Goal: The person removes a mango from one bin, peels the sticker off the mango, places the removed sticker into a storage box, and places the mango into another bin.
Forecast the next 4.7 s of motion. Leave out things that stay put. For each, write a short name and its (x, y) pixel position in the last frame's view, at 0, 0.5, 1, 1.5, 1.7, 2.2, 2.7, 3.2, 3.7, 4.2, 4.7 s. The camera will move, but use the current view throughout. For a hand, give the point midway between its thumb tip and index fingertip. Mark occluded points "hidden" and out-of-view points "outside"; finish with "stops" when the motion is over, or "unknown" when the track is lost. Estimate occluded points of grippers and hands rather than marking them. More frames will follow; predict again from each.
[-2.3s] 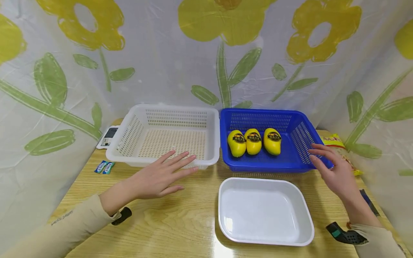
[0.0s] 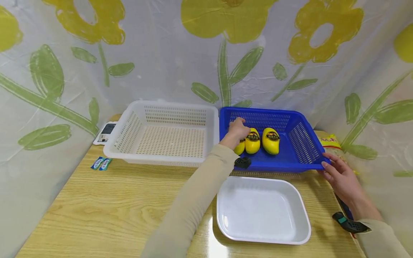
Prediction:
yellow mango: (239, 146) (238, 146) (242, 145) (242, 145) (243, 144) (242, 144) (244, 141) (248, 134) (246, 129) (225, 153) (192, 189)
black and gold sticker: hidden hidden (247, 138) (248, 138) (248, 138) (247, 136) (249, 133) (251, 128) (248, 125) (228, 149) (192, 187)
left hand: (241, 125) (238, 127) (241, 135) (242, 136) (243, 136) (243, 136) (244, 134) (248, 129) (246, 126) (224, 151) (189, 187)

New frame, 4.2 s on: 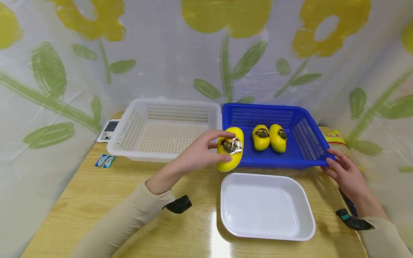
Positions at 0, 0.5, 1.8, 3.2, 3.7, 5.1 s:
yellow mango: (230, 149) (197, 186) (193, 188) stops
black and gold sticker: (232, 145) (196, 184) stops
left hand: (227, 147) (193, 184) stops
right hand: (319, 155) (319, 155) (320, 156) (217, 171) (196, 176) (193, 180)

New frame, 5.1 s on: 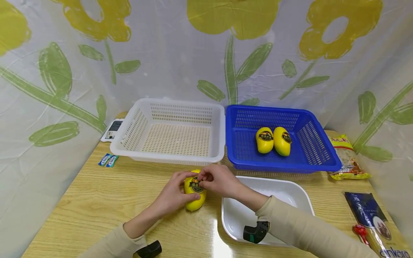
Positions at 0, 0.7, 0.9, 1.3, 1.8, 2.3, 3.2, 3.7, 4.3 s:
black and gold sticker: (197, 185) (208, 183) (220, 182) (242, 187) (247, 202) (241, 203) stops
right hand: (195, 182) (206, 179) (217, 178) (237, 182) (240, 198) (234, 200) (232, 201) (234, 203) (232, 198)

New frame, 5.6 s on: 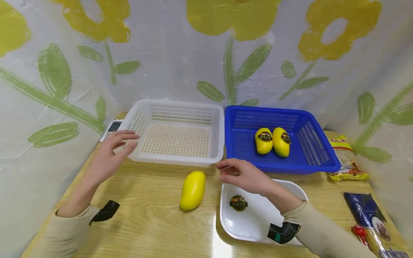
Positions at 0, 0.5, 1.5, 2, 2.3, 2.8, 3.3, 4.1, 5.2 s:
yellow mango: (192, 191) (192, 191) (189, 191) (186, 192) (186, 193) (189, 195) (211, 200) (242, 154) (191, 133)
left hand: (135, 141) (117, 140) (117, 144) stops
right hand: (213, 171) (207, 172) (181, 184) (174, 185) (175, 187) (176, 191) (202, 193) (239, 143) (184, 125)

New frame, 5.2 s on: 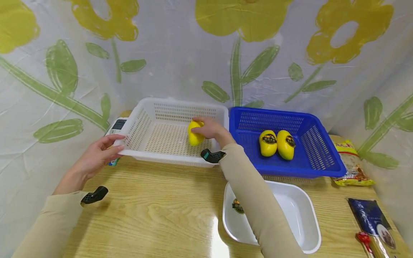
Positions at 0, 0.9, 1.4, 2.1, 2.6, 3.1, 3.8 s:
left hand: (122, 142) (122, 142) (122, 143) (123, 142) (122, 143) (122, 143) (127, 121)
right hand: (188, 125) (187, 132) (188, 128) (241, 145) (311, 168) (341, 165) (329, 160)

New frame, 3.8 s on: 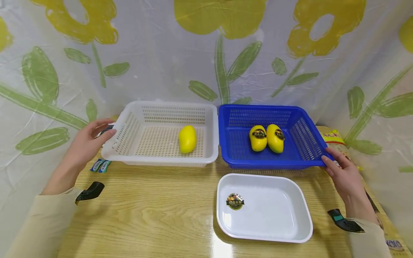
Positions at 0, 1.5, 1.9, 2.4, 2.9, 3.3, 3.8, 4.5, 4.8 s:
left hand: (114, 126) (251, 123) (253, 126) (254, 131) (256, 134) (255, 135) (253, 136) (253, 136) (257, 128)

